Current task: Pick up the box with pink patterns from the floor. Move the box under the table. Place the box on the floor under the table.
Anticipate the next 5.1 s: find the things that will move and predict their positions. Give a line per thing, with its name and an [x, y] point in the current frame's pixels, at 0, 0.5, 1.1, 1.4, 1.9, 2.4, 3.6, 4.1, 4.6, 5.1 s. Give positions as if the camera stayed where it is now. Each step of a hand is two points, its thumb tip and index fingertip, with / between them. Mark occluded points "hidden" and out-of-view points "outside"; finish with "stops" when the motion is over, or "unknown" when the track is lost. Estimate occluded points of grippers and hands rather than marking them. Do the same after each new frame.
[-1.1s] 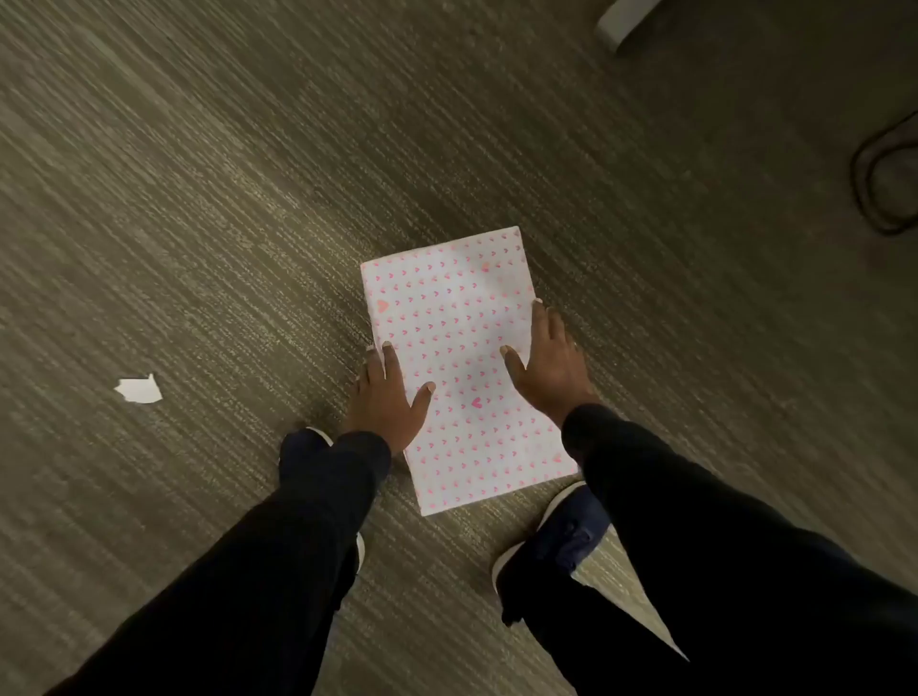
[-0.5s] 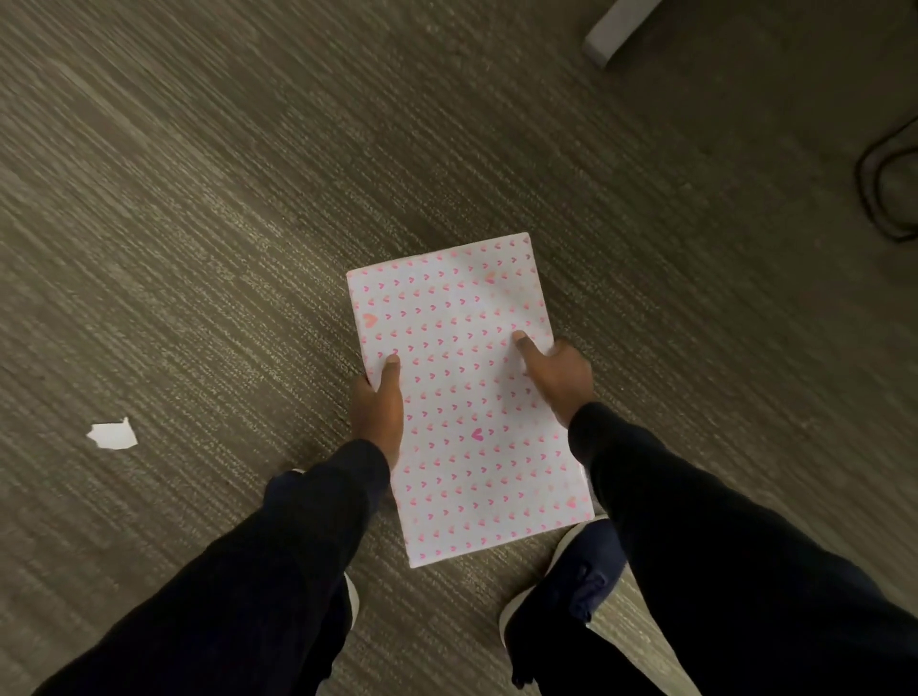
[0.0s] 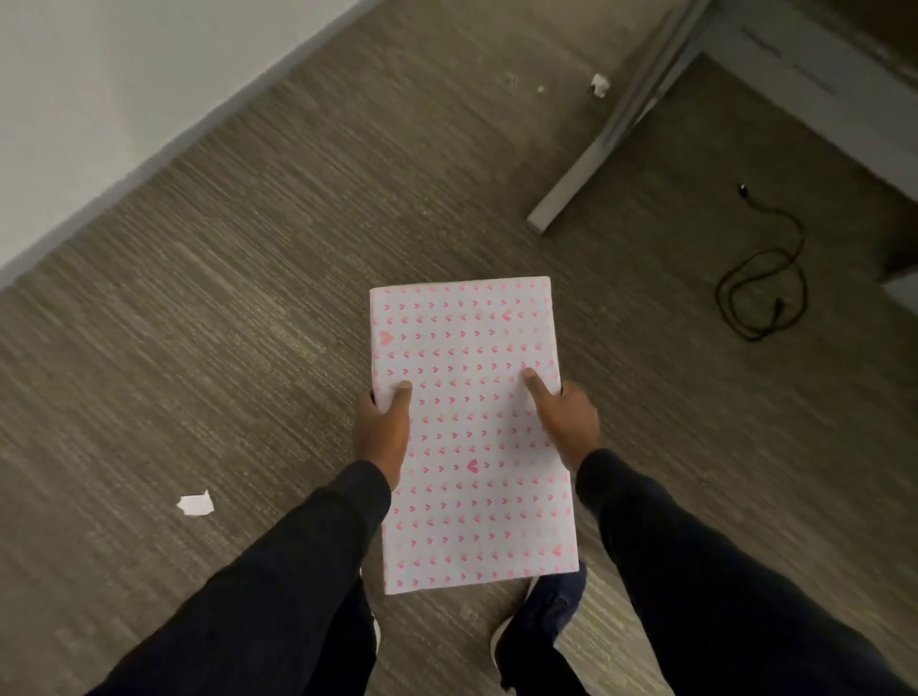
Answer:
white box with pink heart pattern: [472, 432] [490, 300] [596, 159] [616, 155] [576, 188] [591, 269] [665, 231] [673, 210] [685, 183] [687, 174]
left hand: [405, 379]/[396, 390] [377, 194]/[357, 232] [482, 98]/[444, 156] [513, 111]/[483, 168] [519, 152]/[490, 199] [554, 250]/[536, 261] [663, 291]/[656, 234] [656, 278]/[667, 223] [661, 239]/[669, 208] [638, 209]/[652, 184]
right hand: [530, 364]/[545, 381] [622, 177]/[635, 234] [702, 8]/[732, 65] [681, 20]/[715, 63] [608, 101]/[655, 105] [608, 226]/[638, 220] [691, 220]/[730, 218] [694, 222]/[726, 211] [706, 227]/[731, 217] [699, 223]/[732, 212]

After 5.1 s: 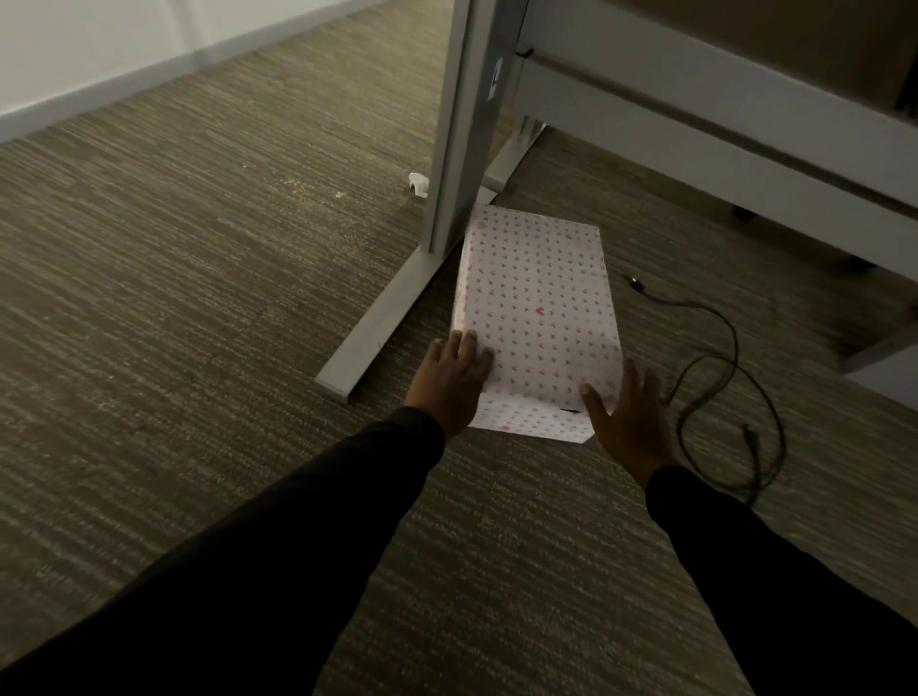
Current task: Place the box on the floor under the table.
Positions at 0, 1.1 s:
white box with pink heart pattern: [536, 314] [490, 287]
left hand: [475, 381]/[488, 337] [416, 381]/[429, 320]
right hand: [582, 388]/[625, 359] [512, 361]/[553, 335]

